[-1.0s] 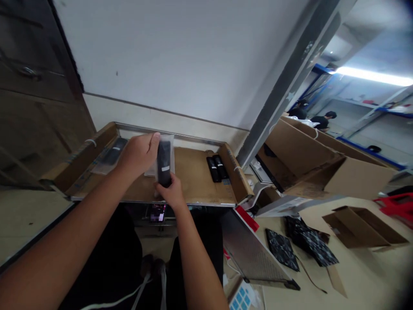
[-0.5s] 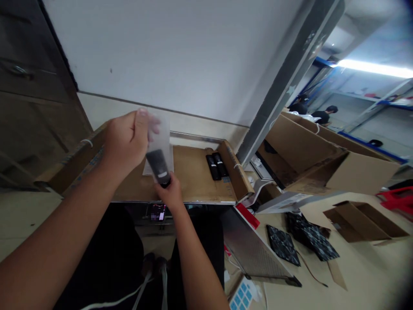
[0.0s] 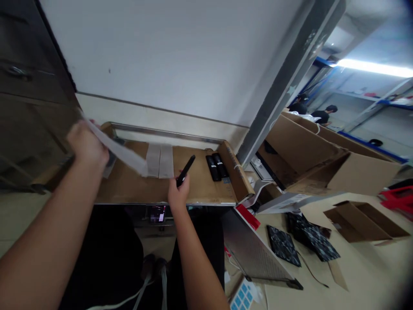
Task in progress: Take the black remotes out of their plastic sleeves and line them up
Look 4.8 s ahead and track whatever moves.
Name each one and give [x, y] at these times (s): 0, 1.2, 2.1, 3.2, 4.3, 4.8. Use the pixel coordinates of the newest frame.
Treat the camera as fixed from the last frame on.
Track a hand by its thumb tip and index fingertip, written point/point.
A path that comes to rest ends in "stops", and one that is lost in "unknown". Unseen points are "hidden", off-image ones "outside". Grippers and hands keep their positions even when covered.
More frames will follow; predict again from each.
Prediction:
black remote: [185, 171] [202, 163] stops
translucent plastic sleeve: [115, 147] [129, 184] [129, 186] [129, 185] [127, 192] [132, 185]
left hand: [88, 122]/[96, 121] [122, 155]/[126, 155] [123, 155]/[128, 155] [124, 155]/[128, 154] [131, 156]/[134, 152] [135, 157]/[135, 157]
right hand: [173, 178]/[178, 171] [203, 169]/[205, 165] [201, 174]/[199, 166] [198, 176]/[200, 167] [140, 158]/[140, 162] [138, 160]/[139, 166]

